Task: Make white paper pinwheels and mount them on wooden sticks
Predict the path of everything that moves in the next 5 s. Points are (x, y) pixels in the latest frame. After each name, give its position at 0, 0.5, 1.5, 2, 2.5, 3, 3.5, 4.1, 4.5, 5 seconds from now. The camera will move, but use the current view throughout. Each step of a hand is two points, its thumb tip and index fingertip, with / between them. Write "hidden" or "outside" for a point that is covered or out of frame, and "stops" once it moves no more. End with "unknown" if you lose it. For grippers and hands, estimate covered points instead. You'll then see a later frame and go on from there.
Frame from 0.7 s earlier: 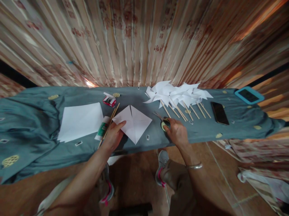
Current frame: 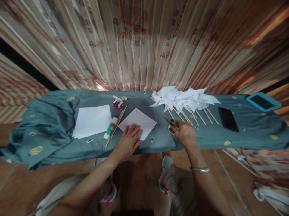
green and white glue stick: (110, 129) (107, 130) (132, 127) (153, 125) (139, 127) (134, 127) (135, 128) (149, 117) (143, 116) (140, 118)
white glue stick cap: (114, 121) (111, 121) (122, 123) (125, 127) (128, 129) hidden hidden (128, 132) hidden hidden
left hand: (141, 141)/(144, 132) (127, 128)/(131, 120) (129, 127)/(127, 121) (131, 129)/(131, 123) (139, 128)/(140, 122) (133, 123)/(136, 121) (134, 123)/(138, 122) (132, 132)/(138, 127) (134, 136)/(142, 130) (134, 136)/(141, 130)
right hand: (172, 126)/(174, 123) (152, 126)/(151, 124) (135, 131)/(134, 125) (157, 125)/(155, 124) (148, 126)/(145, 129) (141, 128)/(139, 134) (142, 128)/(141, 135) (153, 116)/(155, 117) (141, 118)/(145, 117) (138, 121)/(140, 120)

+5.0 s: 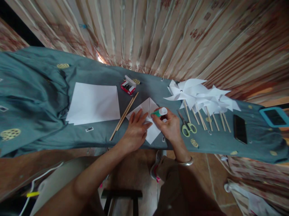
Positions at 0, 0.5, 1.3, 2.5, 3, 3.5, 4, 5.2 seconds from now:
green and white glue stick: (158, 113) (156, 113) (155, 114) (155, 117) (156, 117) (157, 115) (157, 114) (178, 114)
right hand: (152, 115)/(155, 113) (150, 115)/(153, 116) (149, 117)/(151, 117) (151, 120)/(152, 118) (151, 120)/(153, 118) (152, 118)/(154, 118) (151, 117)/(153, 116) (179, 113)/(176, 113)

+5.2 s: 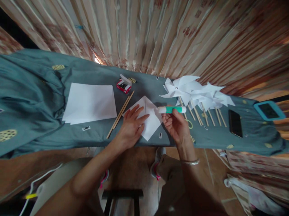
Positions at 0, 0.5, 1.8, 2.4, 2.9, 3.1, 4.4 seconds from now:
green and white glue stick: (173, 110) (167, 114) (151, 120) (149, 118) (122, 112) (113, 110) (115, 112)
white glue stick cap: hidden (136, 119) (138, 115) (140, 112) (123, 105) (118, 102) (121, 104)
left hand: (142, 124)/(149, 117) (141, 112)/(144, 110) (138, 106)/(142, 107) (151, 119)/(148, 110) unknown
right hand: (173, 109)/(170, 109) (171, 111)/(165, 113) (147, 125)/(149, 116) (153, 120)/(151, 116) (154, 133)/(152, 126) (150, 142)/(148, 130) (151, 134)/(150, 125)

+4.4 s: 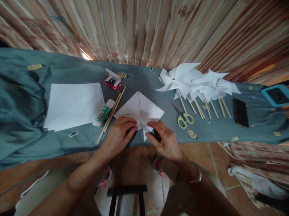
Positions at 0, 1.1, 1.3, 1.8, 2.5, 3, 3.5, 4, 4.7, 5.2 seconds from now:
left hand: (136, 127)/(138, 129) (138, 117)/(138, 121) (138, 117)/(138, 121) (138, 117)/(137, 120) (139, 117)/(138, 120) (139, 117)/(138, 120) (139, 119)/(140, 121) (140, 125)/(140, 122) (137, 126)/(138, 121) (145, 140)/(146, 133)
right hand: (147, 134)/(145, 125) (142, 133)/(141, 123) (142, 133)/(141, 122) (142, 131)/(141, 121) (142, 130)/(140, 121) (146, 122)/(140, 115) (144, 120)/(139, 116) (159, 110)/(155, 100) (160, 120)/(156, 117) (159, 123)/(154, 117)

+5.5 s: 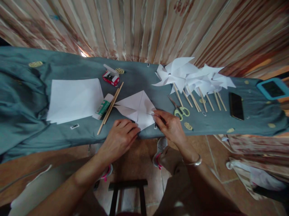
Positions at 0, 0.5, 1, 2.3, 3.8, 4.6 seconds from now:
white paper square with diagonal cuts: (138, 111) (141, 117) stops
left hand: (137, 133)/(141, 131) (126, 134)/(130, 135) (129, 132)/(133, 129) (138, 131)/(143, 126) (136, 127)/(143, 122) (135, 125)/(143, 121)
right hand: (155, 117)/(152, 113) (158, 112)/(159, 104) (159, 121)/(155, 114) (152, 124)/(147, 123) (145, 121)/(144, 115) (145, 121)/(142, 115)

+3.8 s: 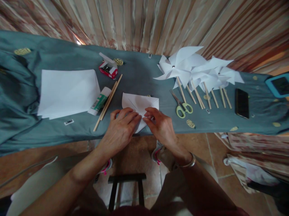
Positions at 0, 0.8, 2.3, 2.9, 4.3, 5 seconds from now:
left hand: (134, 124)/(142, 118) (134, 122)/(143, 118) (137, 118)/(142, 117) (136, 120)/(143, 117) stops
right hand: (145, 118)/(144, 111) (144, 117)/(142, 111) (162, 109)/(158, 102) (149, 117)/(139, 114) (145, 118)/(138, 117) (152, 102)/(149, 94)

